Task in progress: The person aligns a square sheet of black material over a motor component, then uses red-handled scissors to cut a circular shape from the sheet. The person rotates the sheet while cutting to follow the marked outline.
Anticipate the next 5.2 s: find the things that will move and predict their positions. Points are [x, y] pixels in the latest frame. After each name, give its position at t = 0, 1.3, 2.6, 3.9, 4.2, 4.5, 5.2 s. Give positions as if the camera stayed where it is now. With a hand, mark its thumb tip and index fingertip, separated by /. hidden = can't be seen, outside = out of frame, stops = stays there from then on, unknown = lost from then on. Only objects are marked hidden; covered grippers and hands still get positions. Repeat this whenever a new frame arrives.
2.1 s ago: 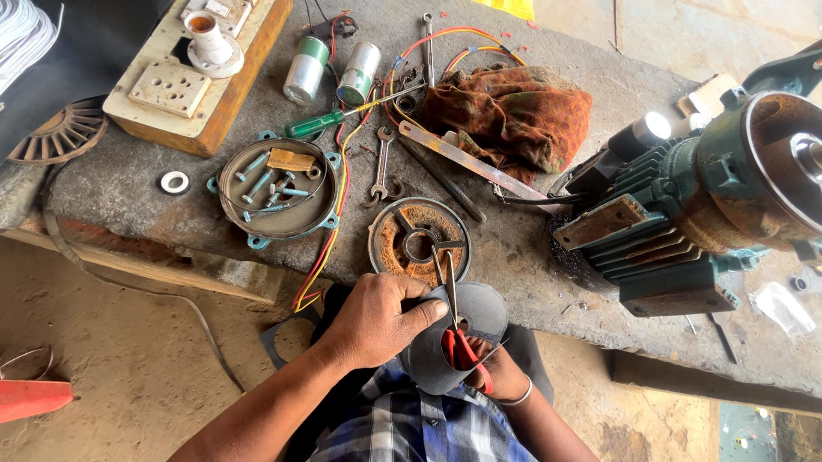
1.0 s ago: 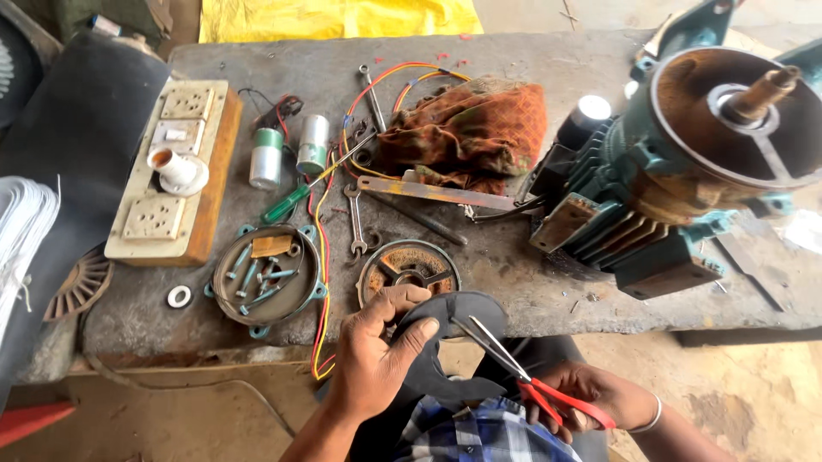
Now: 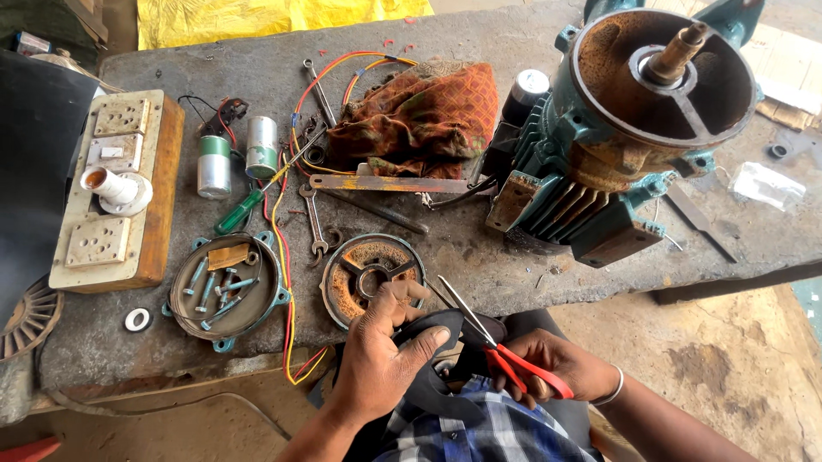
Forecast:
red-handled scissors: [493, 345] [506, 362] [516, 368] [507, 372] [509, 374] [509, 376] [528, 369]
round black rubber sheet: [443, 362] [418, 369] [422, 369] [418, 381] [417, 383] [415, 380] [456, 357]
left hand: [442, 333]/[424, 298] [436, 338]/[401, 273] [428, 335]/[401, 271] [452, 355]/[412, 243] [456, 356]/[416, 244] [448, 360]/[420, 251] [449, 329]/[448, 315]
right hand: [540, 392]/[499, 385] [544, 401]/[526, 400] [549, 408]/[533, 401] [550, 414]/[533, 410] [550, 414]/[535, 410] [550, 419]/[538, 412] [589, 417]/[545, 409]

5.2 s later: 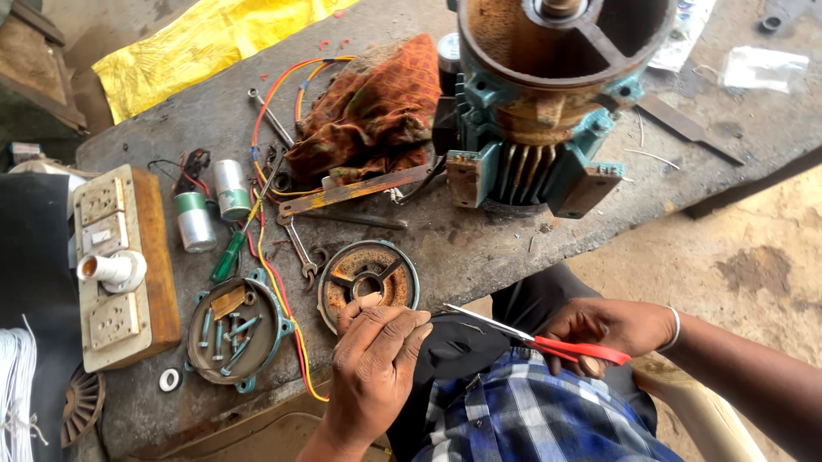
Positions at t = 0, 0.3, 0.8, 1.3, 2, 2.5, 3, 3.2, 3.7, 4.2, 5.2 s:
red-handled scissors: [533, 339] [535, 339] [534, 341] [535, 345] [538, 352] [541, 356] [540, 349] [536, 352] [530, 354] [530, 351] [534, 357]
round black rubber sheet: [443, 353] [454, 352] [450, 350] [449, 352] [445, 360] [444, 363] [446, 360] [455, 359] [466, 362] [466, 361] [453, 366]
left hand: [431, 326]/[425, 313] [439, 331]/[437, 315] [437, 330]/[436, 312] [437, 331]/[433, 314] [438, 336]/[431, 322] [432, 335]/[430, 327] [429, 338]/[438, 329] [436, 343]/[448, 325] [440, 343]/[450, 321] [439, 339]/[449, 321] [427, 337]/[436, 324]
right hand: [600, 376]/[562, 374] [600, 377]/[562, 374] [588, 384]/[568, 378] [587, 387]/[574, 381] [596, 398]/[579, 386] [599, 396]/[581, 389] [601, 399]/[572, 388] [591, 394]/[565, 387] [593, 391]/[553, 388] [590, 397]/[563, 389] [595, 399]/[572, 395]

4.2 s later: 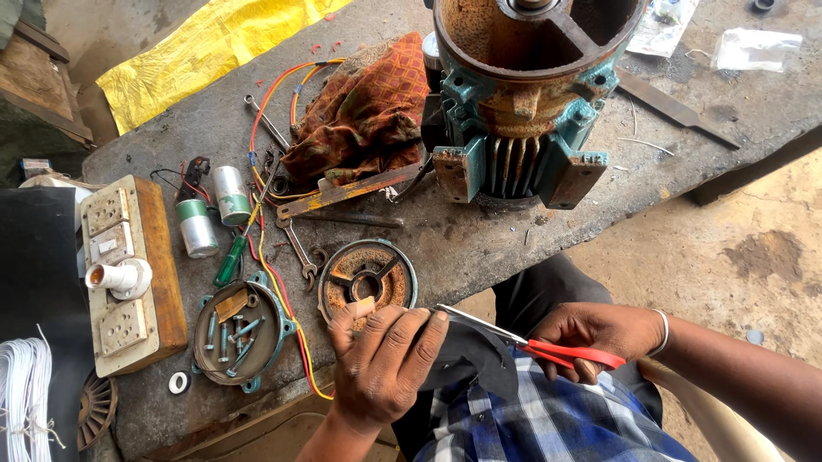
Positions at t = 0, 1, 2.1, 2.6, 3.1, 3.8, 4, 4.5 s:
red-handled scissors: [527, 343] [530, 349] [536, 352] [538, 351] [569, 298] [499, 263] [506, 261] [453, 285]
round black rubber sheet: [460, 354] [447, 360] [446, 360] [449, 362] [391, 314] [414, 310] [415, 306] [333, 286]
left hand: [432, 334]/[442, 315] [421, 332]/[429, 318] [429, 330]/[436, 323] [428, 335]/[441, 328] [374, 308]/[362, 291] [327, 309]/[339, 282] [307, 345]/[351, 293] [365, 312]/[355, 295]
right hand: [586, 386]/[561, 379] [589, 388]/[570, 385] [591, 394]/[577, 383] [596, 392]/[591, 376] [572, 350]/[529, 299] [454, 317]/[466, 296] [457, 319]/[471, 299] [472, 342]/[442, 320]

